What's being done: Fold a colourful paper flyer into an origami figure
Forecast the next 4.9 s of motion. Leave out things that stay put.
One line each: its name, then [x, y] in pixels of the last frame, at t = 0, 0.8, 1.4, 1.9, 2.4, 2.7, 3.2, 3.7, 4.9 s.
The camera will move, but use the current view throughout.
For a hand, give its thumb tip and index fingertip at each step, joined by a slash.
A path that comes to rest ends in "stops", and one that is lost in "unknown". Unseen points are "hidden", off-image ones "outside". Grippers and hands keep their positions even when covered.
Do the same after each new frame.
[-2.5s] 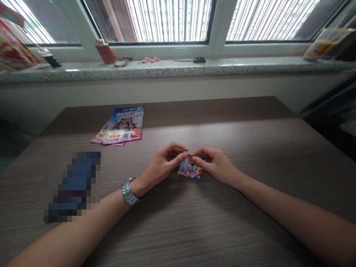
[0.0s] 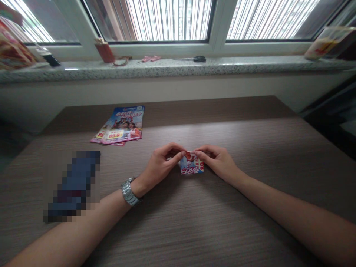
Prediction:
folded colourful paper flyer: [192, 162] [191, 166] [191, 165] [191, 164] [192, 165] [190, 165] [186, 168] [185, 169] [189, 154]
left hand: [186, 155]/[187, 154] [188, 157]/[189, 159] [188, 156]/[188, 158] [188, 156]/[187, 158] [189, 157]/[189, 158] [188, 156]/[188, 158] [186, 158]/[186, 159] [187, 158]/[185, 158] [188, 163]/[194, 153]
right hand: [195, 153]/[192, 155] [192, 157]/[190, 158] [197, 151]/[193, 160] [191, 158]/[192, 162] [197, 150]/[197, 164] [194, 152]/[192, 155] [193, 158]/[193, 159] [192, 161]/[190, 161] [197, 158]/[191, 148]

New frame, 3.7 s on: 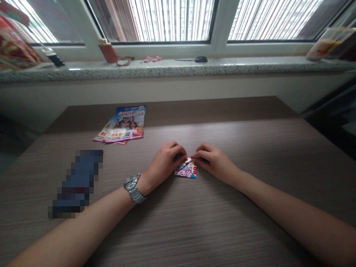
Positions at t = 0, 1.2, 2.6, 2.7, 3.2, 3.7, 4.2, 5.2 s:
folded colourful paper flyer: [186, 168] [190, 153] [194, 153] stops
left hand: [188, 157]/[187, 157] [189, 162]/[195, 152] [188, 167]/[194, 153] [188, 167]/[195, 153] [188, 168]/[195, 153] [191, 167]/[197, 151] [185, 167]/[195, 155] [182, 171]/[195, 159]
right hand: [194, 160]/[191, 160] [199, 157]/[192, 148] [203, 156]/[193, 146] [203, 155]/[194, 147] [206, 152]/[196, 143] [199, 161]/[191, 145] [199, 161]/[191, 145] [201, 157]/[192, 144]

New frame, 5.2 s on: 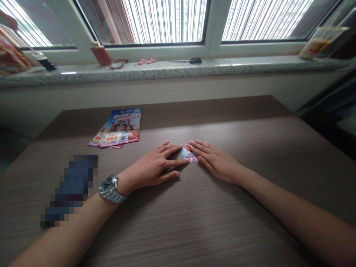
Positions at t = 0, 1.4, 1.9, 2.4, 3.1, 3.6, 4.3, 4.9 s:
left hand: [179, 174]/[192, 161] [180, 177]/[191, 160] [182, 179]/[193, 161] [181, 175]/[192, 165] [183, 175]/[193, 158] [183, 172]/[190, 153] [183, 171]/[190, 154] [181, 165]/[183, 149]
right hand: [197, 159]/[188, 146] [196, 156]/[193, 140] [197, 158]/[188, 145] [197, 159]/[188, 146] [197, 158]/[189, 145] [197, 159]/[190, 146] [198, 159]/[189, 147] [197, 163]/[187, 152]

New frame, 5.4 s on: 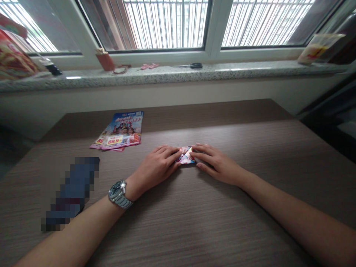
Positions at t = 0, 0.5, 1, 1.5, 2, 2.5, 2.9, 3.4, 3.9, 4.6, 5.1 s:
left hand: [180, 164]/[184, 153] [181, 167]/[191, 159] [180, 165]/[187, 158] [179, 161]/[184, 152] [179, 160]/[185, 148] [185, 175]/[195, 161] [185, 175]/[195, 162] [185, 173]/[193, 161] [182, 164]/[185, 154] [179, 161]/[185, 152] [179, 161]/[185, 154]
right hand: [199, 165]/[189, 155] [200, 162]/[191, 157] [202, 160]/[193, 157] [201, 158]/[196, 156] [201, 153]/[195, 148] [199, 155]/[194, 148] [198, 156]/[192, 149] [198, 157]/[193, 152] [197, 161]/[193, 159] [196, 167]/[187, 163] [196, 166]/[187, 160]

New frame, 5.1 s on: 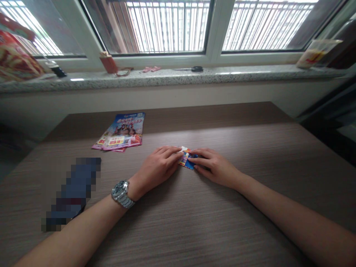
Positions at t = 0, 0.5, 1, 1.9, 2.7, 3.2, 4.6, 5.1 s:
folded colourful paper flyer: [188, 158] [187, 159] [187, 162] [188, 160] [188, 158] [190, 159] [194, 163] [194, 160]
left hand: [179, 162]/[185, 155] [184, 171]/[190, 162] [184, 171]/[189, 163] [184, 170]/[187, 165] [183, 164]/[182, 161] [183, 162]/[186, 159] [185, 166]/[192, 161] [184, 163]/[185, 158]
right hand: [196, 167]/[187, 161] [196, 167]/[187, 161] [196, 169]/[187, 165] [197, 167]/[191, 167] [195, 158]/[191, 157] [193, 158]/[189, 155] [193, 161]/[193, 158] [195, 159]/[196, 155]

